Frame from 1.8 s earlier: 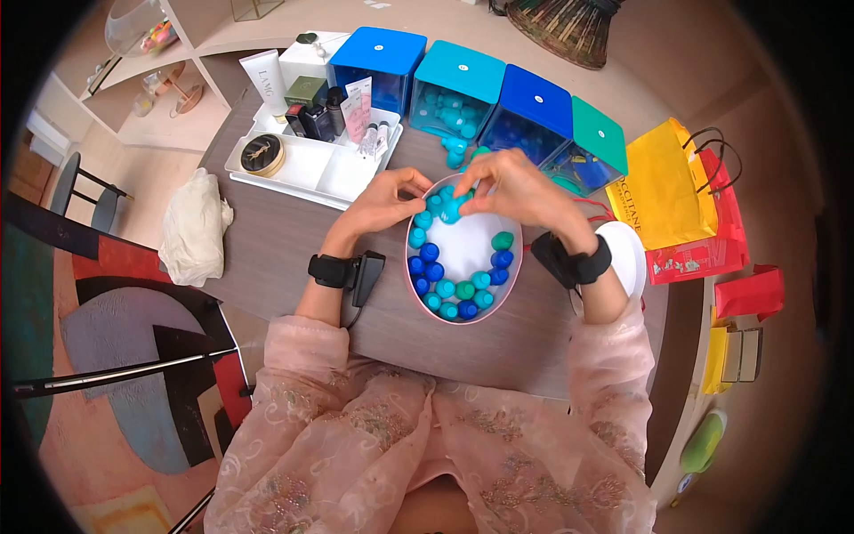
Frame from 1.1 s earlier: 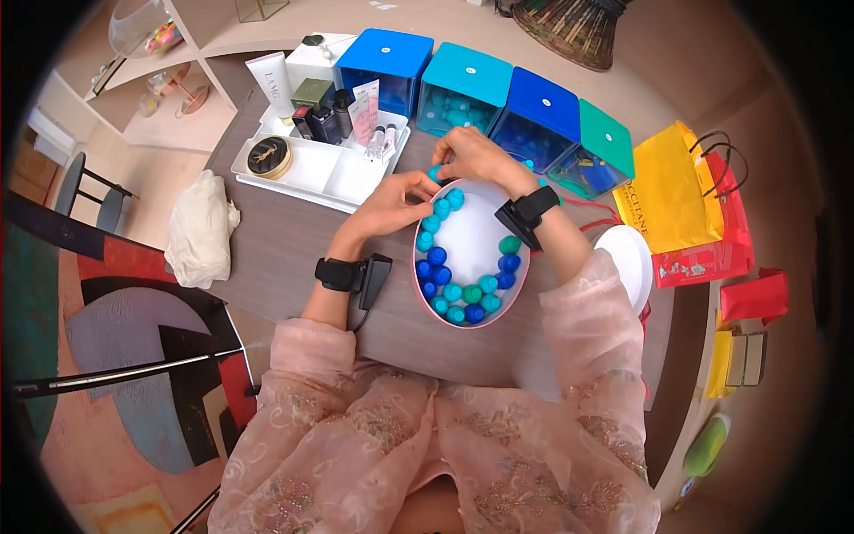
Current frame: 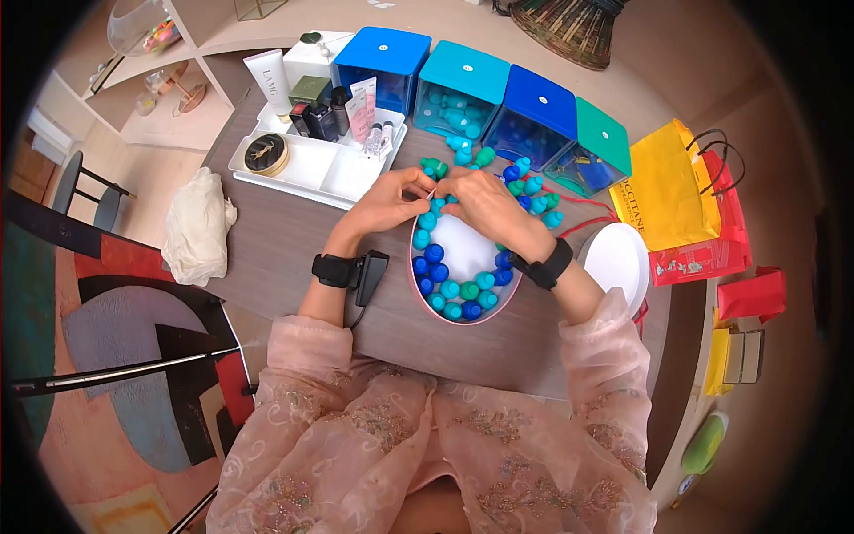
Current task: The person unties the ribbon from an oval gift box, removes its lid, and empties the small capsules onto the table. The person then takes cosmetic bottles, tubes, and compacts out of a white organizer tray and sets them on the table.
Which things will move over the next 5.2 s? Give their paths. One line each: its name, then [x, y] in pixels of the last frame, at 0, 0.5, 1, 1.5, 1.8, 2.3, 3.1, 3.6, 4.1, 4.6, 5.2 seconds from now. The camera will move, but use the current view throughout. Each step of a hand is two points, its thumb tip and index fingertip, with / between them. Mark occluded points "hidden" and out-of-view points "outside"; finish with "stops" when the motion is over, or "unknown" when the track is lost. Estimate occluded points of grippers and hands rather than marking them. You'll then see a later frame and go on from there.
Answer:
pair of teal capsules: [442, 204] [439, 205] [441, 208] [440, 207] [441, 206] [493, 158] [488, 168] stops
teal capsule: [427, 222] [427, 222] [427, 222] [427, 222] [427, 222] [427, 222] [427, 222] [427, 221] [430, 218] [437, 214] [466, 159]
right hand: [445, 212]/[441, 195] [451, 213]/[441, 198] [456, 197]/[442, 193] [458, 205]/[442, 200] [456, 206]/[444, 198] [503, 154]/[502, 145] [433, 241]/[437, 209] [437, 236]/[442, 216] [434, 230]/[436, 213] [438, 223]/[437, 202] [482, 157]/[478, 145]

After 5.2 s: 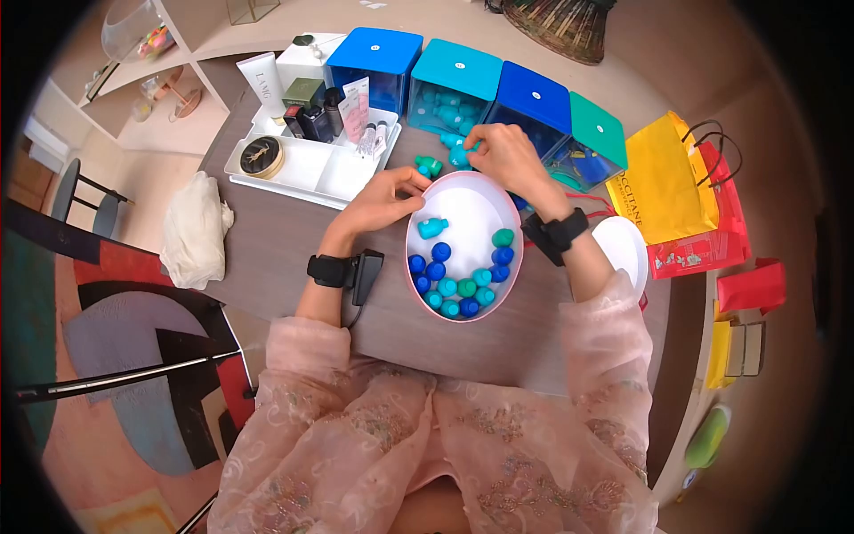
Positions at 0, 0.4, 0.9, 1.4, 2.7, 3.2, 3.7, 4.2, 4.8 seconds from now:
blue and teal capsule pair: [436, 240] [436, 240] [441, 237] [487, 190] hidden hidden hidden hidden hidden
right hand: [475, 154]/[472, 142] [466, 176]/[457, 164] [454, 259]/[429, 245] [491, 215]/[476, 192] [507, 270]/[496, 255] [501, 263]/[494, 251] [499, 260]/[491, 255] [499, 263]/[488, 256] [500, 249]/[492, 246]

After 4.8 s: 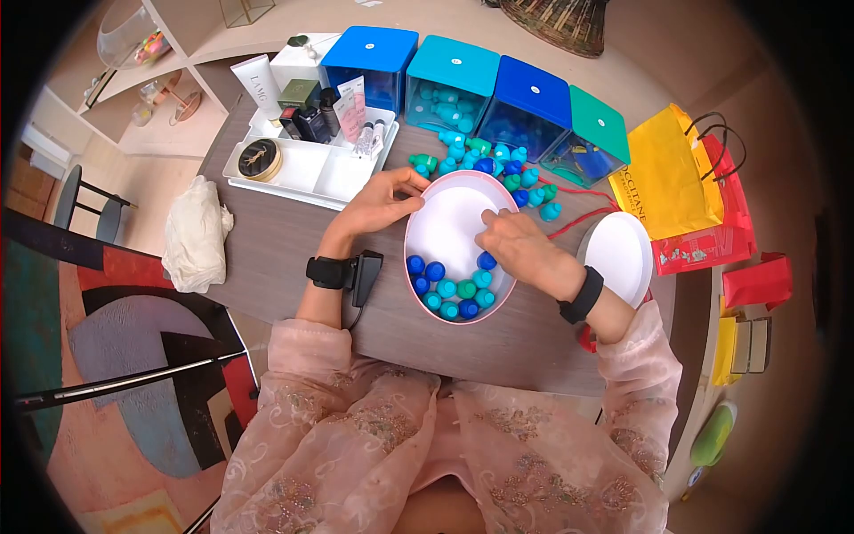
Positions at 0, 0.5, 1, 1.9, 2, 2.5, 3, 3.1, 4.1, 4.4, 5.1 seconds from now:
green and blue capsule pair: [498, 242] [498, 227] [501, 151] stops
blue and teal capsule pair: [484, 270] [484, 270] [484, 270] [485, 270] [484, 269] [484, 265] [432, 141] stops
right hand: [501, 247]/[492, 245] [505, 230]/[492, 225] [514, 160]/[501, 137] [489, 289]/[480, 266] [489, 288]/[479, 266] [489, 276]/[481, 260] [435, 154]/[425, 141] [440, 152]/[426, 140] [480, 310]/[468, 284] [481, 295]/[472, 271] [480, 307]/[469, 278]

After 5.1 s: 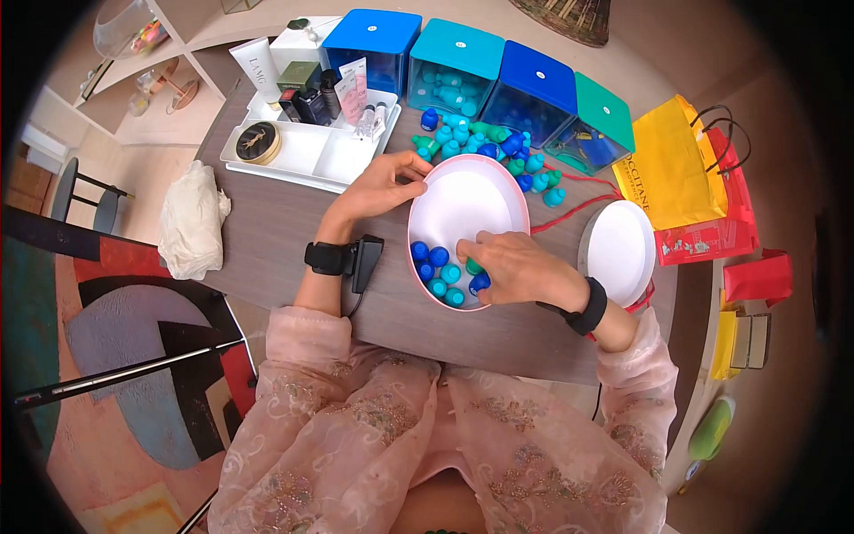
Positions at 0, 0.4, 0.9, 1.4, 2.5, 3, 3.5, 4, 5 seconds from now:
green and blue capsule pair: [476, 274] [476, 274] [476, 266] [471, 220] [402, 129] stops
teal capsule: hidden hidden hidden [480, 277] [480, 277] [481, 270] [539, 184] [537, 199] [537, 201]
right hand: [483, 292]/[473, 262] [485, 294]/[464, 264] [485, 285]/[472, 262] [474, 244]/[465, 221] [435, 190]/[438, 171] [493, 280]/[481, 261] [548, 192]/[548, 176] [550, 198]/[545, 183] [446, 260]/[440, 243]

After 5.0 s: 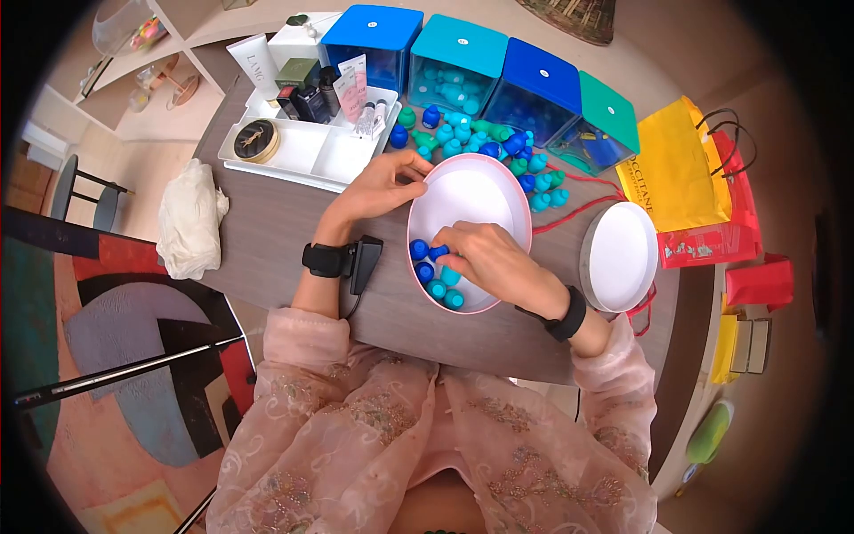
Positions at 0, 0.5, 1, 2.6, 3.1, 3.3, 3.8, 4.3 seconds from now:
blue and teal capsule pair: [444, 264] [535, 179] [544, 159] [543, 156] [543, 156] hidden hidden hidden
pair of blue capsules: [422, 260] [422, 260] [422, 260] [421, 263] [477, 219] [532, 173] stops
right hand: [446, 262]/[440, 244] [546, 172]/[551, 161] [565, 157]/[564, 149] [434, 275]/[426, 264] [496, 233]/[487, 213] [548, 174]/[545, 159] [549, 166]/[552, 155] [462, 299]/[442, 274]

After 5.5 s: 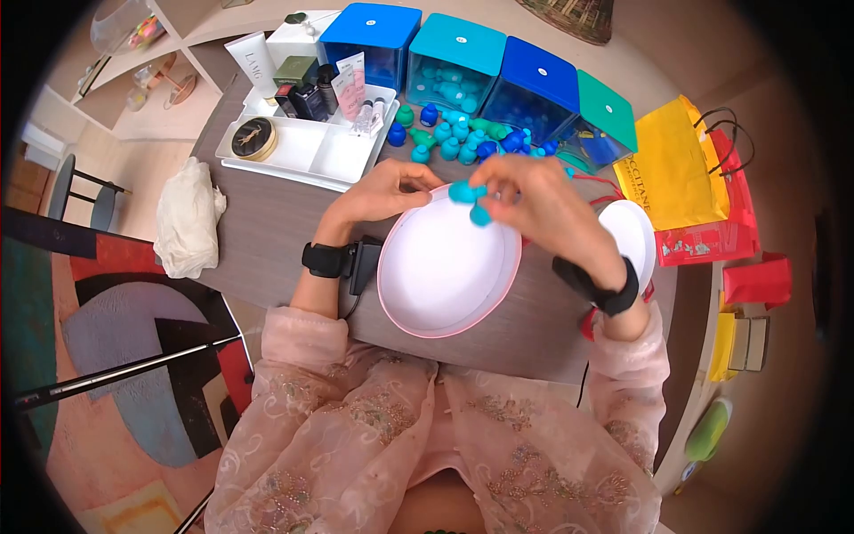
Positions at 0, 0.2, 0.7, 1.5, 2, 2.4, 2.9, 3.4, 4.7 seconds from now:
pink oval gift box: [450, 260] [449, 260] [450, 260] [455, 262] [536, 283] [563, 266] [570, 263] stops
pair of teal capsules: [471, 203] [463, 158] [448, 163] stops
left hand: [430, 200]/[443, 192] [432, 201]/[443, 194] [432, 202]/[444, 193] [438, 198]/[441, 196] [434, 196]/[438, 194] [436, 196]/[436, 196] [435, 189]/[437, 190] [362, 146]/[365, 124] [351, 127]/[357, 109]
right hand: [490, 203]/[481, 185] [480, 154]/[472, 139] [461, 157]/[452, 143] [516, 217]/[512, 204] [570, 221]/[568, 216] [598, 210]/[594, 202] [464, 274]/[461, 247] [424, 240]/[428, 233] [430, 242]/[437, 238]

